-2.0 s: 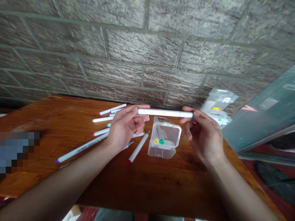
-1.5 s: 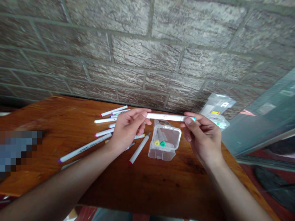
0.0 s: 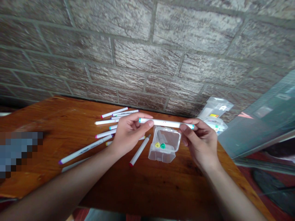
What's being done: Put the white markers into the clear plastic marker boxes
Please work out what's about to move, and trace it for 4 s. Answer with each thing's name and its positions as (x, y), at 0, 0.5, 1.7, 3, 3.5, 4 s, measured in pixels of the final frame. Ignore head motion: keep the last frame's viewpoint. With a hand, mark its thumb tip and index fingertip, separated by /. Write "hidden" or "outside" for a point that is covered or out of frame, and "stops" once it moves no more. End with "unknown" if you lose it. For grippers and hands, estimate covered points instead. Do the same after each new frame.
left hand: (155, 122)/(153, 120) (156, 125)/(153, 121) (157, 125)/(154, 122) (147, 116)/(151, 115) (144, 114)/(150, 114) (143, 114)/(150, 114)
right hand: (180, 126)/(183, 123) (180, 126)/(184, 125) (178, 126)/(184, 125) (186, 121)/(184, 119) (190, 120)/(184, 118) (192, 119)/(184, 118)

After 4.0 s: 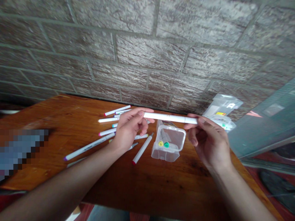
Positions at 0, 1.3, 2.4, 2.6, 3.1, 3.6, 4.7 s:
left hand: (146, 111)/(153, 112) (149, 112)/(154, 112) (160, 123)/(157, 120) (161, 123)/(157, 120) (159, 122)/(157, 120) (157, 120)/(157, 118) (160, 123)/(157, 119)
right hand: (198, 117)/(190, 116) (194, 119)/(190, 116) (185, 125)/(190, 123) (185, 125)/(190, 123) (185, 124)/(190, 124) (188, 125)/(190, 124) (185, 125)/(190, 125)

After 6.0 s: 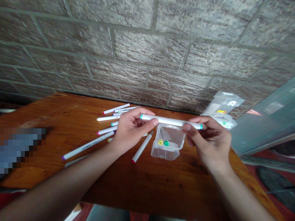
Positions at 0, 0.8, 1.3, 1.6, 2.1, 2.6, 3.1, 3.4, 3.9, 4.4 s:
left hand: (161, 123)/(155, 118) (156, 118)/(156, 116) (156, 117)/(156, 116) (156, 116)/(156, 115) (151, 113)/(155, 111) (149, 111)/(155, 111) (147, 110)/(153, 109) (147, 111)/(153, 109) (146, 111)/(153, 110) (151, 111)/(156, 111)
right hand: (184, 124)/(189, 123) (187, 123)/(190, 122) (188, 122)/(190, 121) (189, 122)/(190, 121) (196, 117)/(191, 116) (199, 115)/(190, 115) (200, 116)/(191, 116) (200, 115)/(191, 116) (200, 115)/(190, 115) (194, 117)/(190, 114)

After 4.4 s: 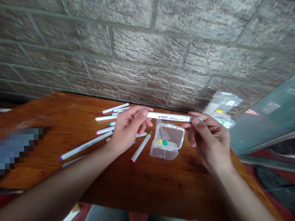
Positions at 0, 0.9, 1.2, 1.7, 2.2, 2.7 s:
white marker with teal ends: (171, 117) (173, 123) stops
left hand: (150, 111)/(155, 111) (159, 122)/(155, 119) (157, 120)/(156, 118) (159, 123)/(156, 118) (160, 122)/(155, 119) (159, 120)/(155, 118)
right hand: (193, 117)/(189, 113) (186, 124)/(189, 121) (189, 123)/(191, 120) (187, 124)/(190, 121) stops

